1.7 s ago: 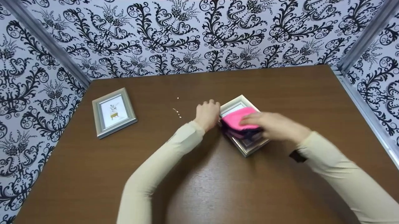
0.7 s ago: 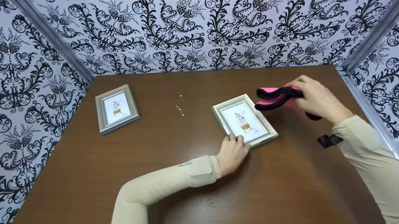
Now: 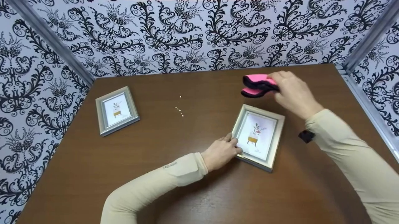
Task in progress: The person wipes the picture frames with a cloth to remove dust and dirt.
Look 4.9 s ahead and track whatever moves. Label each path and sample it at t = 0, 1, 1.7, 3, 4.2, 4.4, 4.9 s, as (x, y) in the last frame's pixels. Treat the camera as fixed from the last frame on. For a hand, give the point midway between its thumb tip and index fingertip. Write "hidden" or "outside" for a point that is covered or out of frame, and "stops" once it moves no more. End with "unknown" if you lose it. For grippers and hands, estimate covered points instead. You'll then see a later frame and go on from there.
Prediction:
pink cloth with black trim: (262, 86) (250, 110) (255, 110) (252, 99) (260, 96) (256, 98) (239, 107)
left hand: (237, 153) (232, 145) stops
right hand: (272, 88) (253, 122) (255, 122) (252, 111) (257, 109) (255, 111) (240, 121)

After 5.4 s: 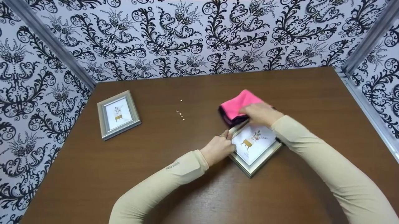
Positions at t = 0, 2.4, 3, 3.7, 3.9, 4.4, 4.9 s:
pink cloth with black trim: (243, 108) (300, 86) (299, 89) (293, 90) (291, 90) (276, 95) (245, 104)
cream picture frame: (254, 141) (285, 95) stops
gray picture frame: (118, 114) (118, 114) (121, 114) (158, 117) (179, 119) (224, 134) (241, 143)
left hand: (231, 148) (150, 113) (121, 134) (165, 135) (182, 139) (222, 156) (235, 166)
right hand: (245, 121) (318, 88) (315, 92) (307, 92) (303, 92) (287, 97) (248, 108)

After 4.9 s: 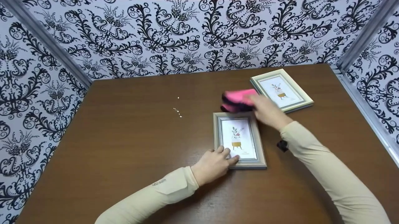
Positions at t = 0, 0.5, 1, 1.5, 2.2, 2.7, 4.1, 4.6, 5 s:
pink cloth with black trim: (242, 101) (239, 104) (213, 105) (244, 102) (212, 105) (244, 102) (227, 111) (239, 113) (252, 105)
left hand: (232, 162) (222, 162) (221, 163) (221, 161) (220, 164) stops
right hand: (245, 105) (239, 114) (218, 115) (245, 113) (216, 116) (246, 113) (228, 122) (241, 122) (252, 115)

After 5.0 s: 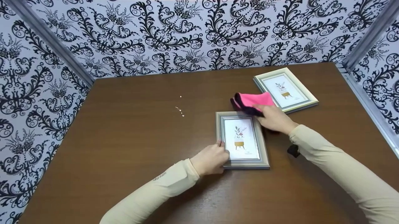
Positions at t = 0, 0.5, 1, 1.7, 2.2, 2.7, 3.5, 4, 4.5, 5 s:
pink cloth with black trim: (256, 104) (266, 122) (267, 127) (269, 134) (270, 148) (260, 123) (265, 145) (258, 123) (251, 113) (232, 117)
right hand: (255, 114) (264, 131) (264, 134) (268, 145) (273, 160) (264, 133) (273, 156) (261, 135) (247, 123) (229, 130)

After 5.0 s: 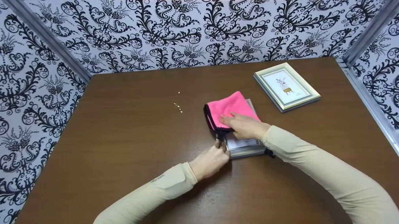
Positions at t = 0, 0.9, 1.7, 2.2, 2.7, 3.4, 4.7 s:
pink cloth with black trim: (231, 113) (248, 116) (245, 118) (254, 125) (239, 127) (260, 129) (242, 135)
left hand: (224, 156) (224, 157) (224, 158) (225, 157) (224, 158) (222, 156) (213, 107)
right hand: (228, 127) (239, 131) (246, 133) (244, 140) (236, 140) (255, 141) (241, 152)

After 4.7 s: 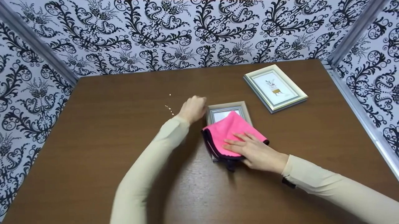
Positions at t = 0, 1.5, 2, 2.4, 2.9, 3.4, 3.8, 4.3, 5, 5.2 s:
pink cloth with black trim: (233, 136) (225, 142) (259, 133) (246, 137) (245, 139) (266, 132) (272, 136) (259, 141) (256, 138) (267, 132)
gray picture frame: (233, 131) (232, 130) (234, 127) (235, 126) (234, 126) (234, 127) (229, 124) (225, 123) stops
left hand: (205, 109) (212, 107) (214, 105) (214, 106) (214, 108) (214, 108) (207, 108) (200, 108) stops
right hand: (233, 153) (226, 158) (255, 145) (245, 151) (255, 150) (272, 143) (274, 147) (254, 151) (259, 151) (266, 144)

